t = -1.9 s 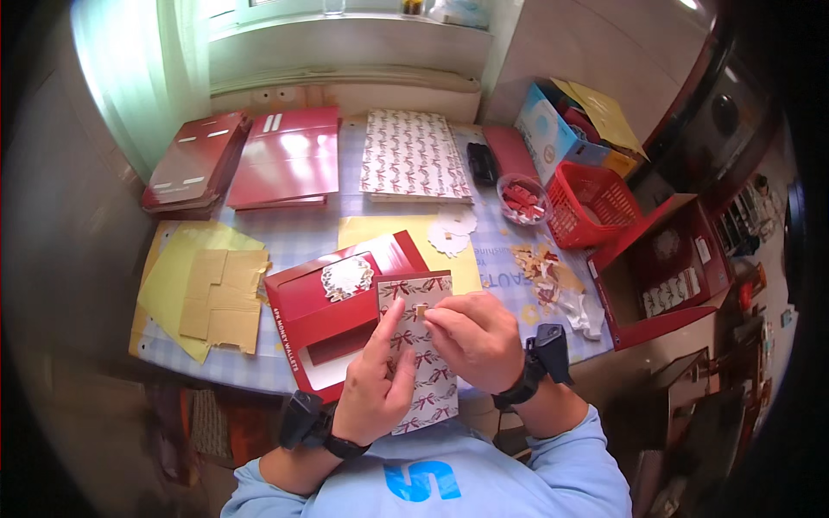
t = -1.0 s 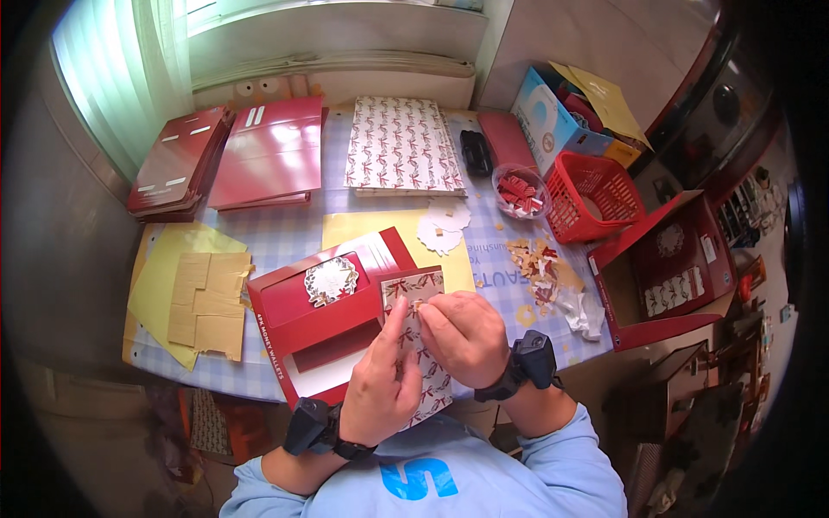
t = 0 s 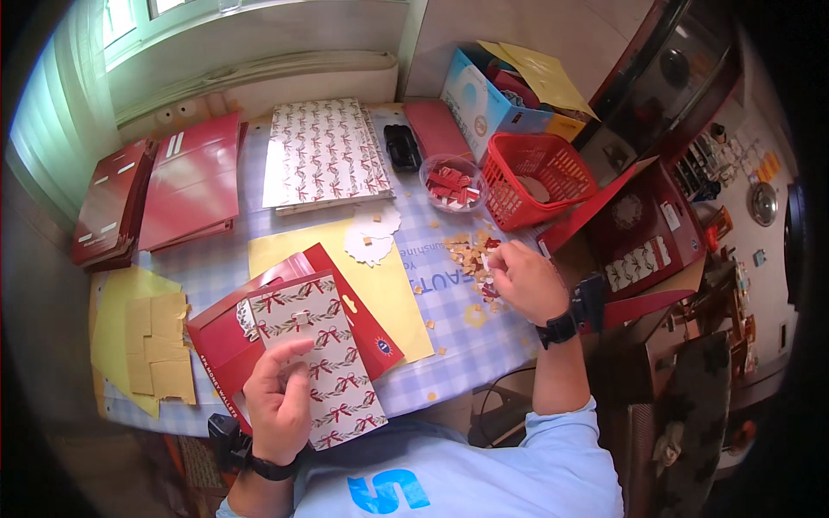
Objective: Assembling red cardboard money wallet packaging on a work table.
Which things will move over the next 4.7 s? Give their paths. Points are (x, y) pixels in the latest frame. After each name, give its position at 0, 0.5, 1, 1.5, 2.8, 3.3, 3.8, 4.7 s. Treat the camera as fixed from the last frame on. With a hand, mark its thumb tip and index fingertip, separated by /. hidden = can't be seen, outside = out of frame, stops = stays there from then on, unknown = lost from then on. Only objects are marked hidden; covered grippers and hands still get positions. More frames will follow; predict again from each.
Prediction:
stack of white bow-patterned money wallets: (320, 361) (325, 361) (330, 364) (335, 357) (345, 373) (338, 370) (339, 370) (359, 380)
small red label strip: hidden hidden hidden hidden (346, 366) (344, 363) (345, 362) (360, 334)
small red label strip: hidden hidden hidden hidden (355, 371) (400, 298) stops
left hand: (301, 368)/(308, 344) (303, 367)/(311, 348) (316, 371)/(322, 350) (324, 365)/(335, 349) (356, 380)/(355, 360) (336, 369)/(339, 362) (337, 369)/(340, 363) (356, 386)/(359, 365)
right hand: (497, 266)/(501, 265) (487, 248)/(491, 245) (445, 185)/(453, 181) (410, 291)/(411, 279) (377, 377)/(362, 364) (412, 312)/(410, 296) (418, 338)/(423, 316) (376, 345)/(368, 328)

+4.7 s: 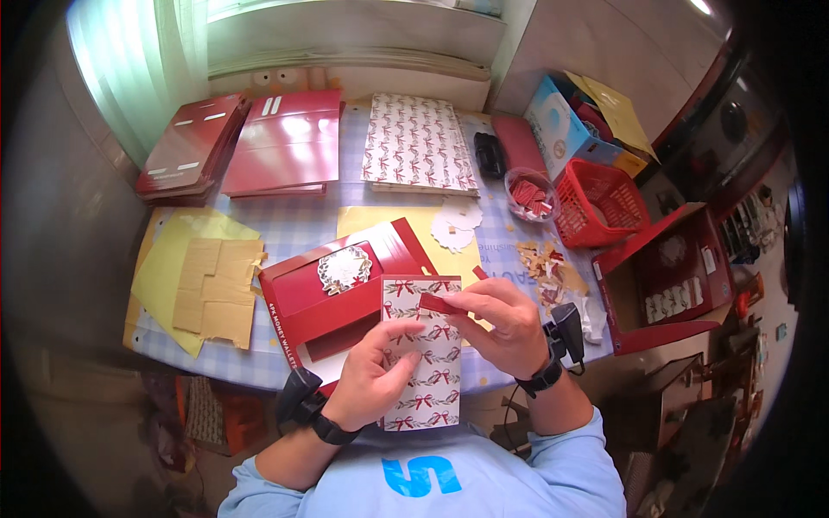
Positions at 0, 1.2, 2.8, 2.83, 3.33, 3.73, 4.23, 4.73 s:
small red label strip: (440, 306) (421, 316) hidden hidden hidden hidden hidden hidden
left hand: (418, 358)/(425, 338) (419, 366)/(398, 296) (411, 368)/(409, 311) (411, 367)/(410, 312) (414, 364)/(417, 318) (413, 359)/(417, 314) (388, 355)/(404, 332) (385, 356)/(400, 333)
right hand: (451, 319)/(451, 300) (445, 337)/(433, 320) (465, 325)/(466, 307) (462, 330)/(462, 315) (442, 336)/(441, 323) (483, 302)/(488, 295) (544, 266)/(545, 267) (543, 270)/(545, 268)

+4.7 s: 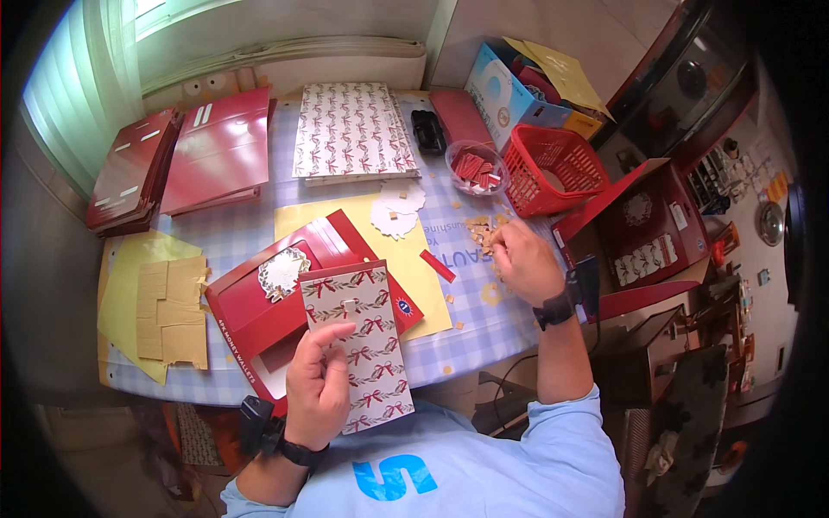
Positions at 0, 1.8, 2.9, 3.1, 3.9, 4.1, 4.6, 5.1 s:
stack of white bow-patterned money wallets: (359, 347) (373, 354) (375, 359) (375, 358) (398, 369) (411, 357) (430, 329) (438, 349)
small red label strip: (438, 265) (380, 327) (360, 321) (365, 323) hidden hidden hidden hidden
left hand: (338, 357)/(349, 332) (368, 353)/(369, 343) (375, 363)/(341, 308) (373, 368)/(345, 316) (382, 395)/(368, 311) (363, 392)/(348, 322) (387, 347)/(385, 335) (381, 371)/(383, 361)
right hand: (497, 245)/(499, 243) (401, 335)/(396, 319) (389, 334)/(375, 321) (395, 343)/(378, 321) (418, 366)/(397, 345) (459, 350)/(449, 338) (461, 331)/(463, 314) (468, 356)/(459, 331)

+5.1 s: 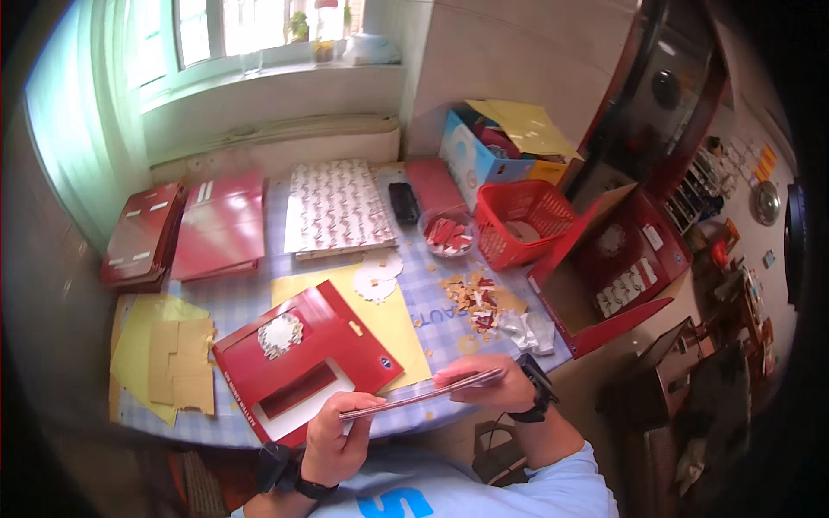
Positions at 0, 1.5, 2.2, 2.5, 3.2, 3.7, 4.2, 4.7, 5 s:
stack of white bow-patterned money wallets: (421, 394) (420, 378) (423, 374) (383, 394) hidden hidden hidden (312, 376) (342, 415)
red cardboard package with two windows: (303, 361) (326, 367) (336, 365) (331, 371) (309, 356) (299, 337) (310, 340) (301, 324) (335, 380)
small red label strip: hidden (471, 364) (466, 361) (439, 378) hidden hidden hidden (369, 357) (386, 393)
left hand: (370, 413)/(369, 404) (310, 383)/(317, 356) (321, 379)/(327, 357) (300, 391)/(304, 354) (276, 404)/(255, 374) (270, 351)/(255, 332) (266, 343)/(247, 318) (263, 384)/(263, 352) (293, 419)/(293, 395)
right hand: (452, 399)/(441, 378) (461, 366)/(446, 356) (454, 365)/(437, 351) (434, 379)/(419, 372) (444, 376)/(402, 365) (420, 355)/(388, 343) (401, 368)/(357, 362) (400, 324)/(377, 312) (413, 368)/(412, 340)

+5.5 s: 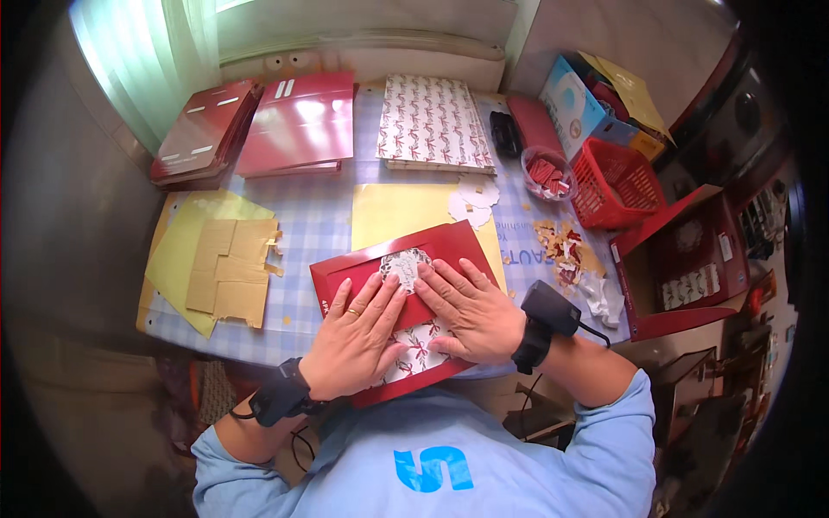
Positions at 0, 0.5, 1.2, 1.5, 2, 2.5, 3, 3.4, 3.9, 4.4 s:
stack of white bow-patterned money wallets: (414, 352) (414, 352) (467, 355) (484, 296) (485, 295) (489, 300) (491, 301) (492, 303) (491, 300) (480, 263)
red cardboard package with two windows: (408, 308) (408, 308) (434, 303) (434, 257) (442, 258) (440, 263) (439, 265) (442, 265) (440, 261) (428, 238)
small red label strip: (458, 333) (457, 334) (494, 315) (498, 270) (500, 272) (503, 274) (504, 274) (497, 257) (490, 238) (483, 221)
left hand: (400, 350)/(399, 292) (394, 350)/(392, 290) (365, 258)/(376, 232) (352, 256)/(351, 215) (360, 262)/(310, 180) (345, 275)/(313, 213) (331, 272)/(320, 231) (330, 268)/(317, 233) (331, 263)/(320, 226) (331, 200)/(330, 152)
right hand: (431, 346)/(419, 282) (485, 318)/(494, 272) (525, 295)/(539, 287) (548, 263)/(562, 248) (509, 286)/(506, 266) (553, 261)/(582, 225) (560, 274)/(580, 264) (511, 289)/(506, 268) (507, 279)/(501, 269) (528, 212)/(530, 169)

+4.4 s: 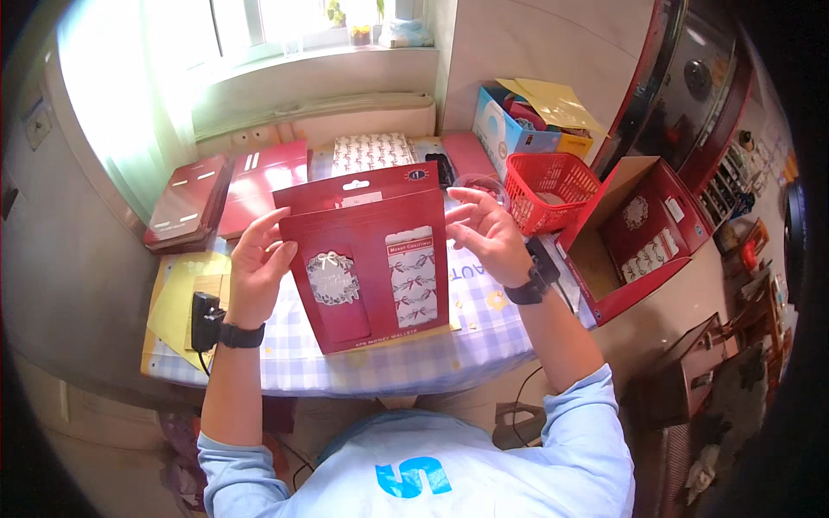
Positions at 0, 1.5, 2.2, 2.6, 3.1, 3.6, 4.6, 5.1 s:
stack of white bow-patterned money wallets: (413, 278) (414, 324) (414, 324) (414, 324) (414, 324) (414, 324) (417, 322) (426, 337)
red cardboard package with two windows: (373, 268) (378, 318) (378, 318) (378, 318) (378, 318) (378, 318) (382, 318) (385, 326)
small red label strip: (411, 245) (401, 296) (403, 295) (403, 297) (402, 296) (408, 291) (409, 288) (428, 312)
left hand: (290, 246)/(286, 210) (402, 343)/(384, 292) unknown
right hand: (450, 230)/(449, 195) (415, 298)/(406, 292) (413, 293)/(411, 286) (411, 296)/(411, 290) (426, 308)/(408, 293) (434, 299)/(413, 286) (433, 276)/(434, 260) (453, 301)/(460, 258)

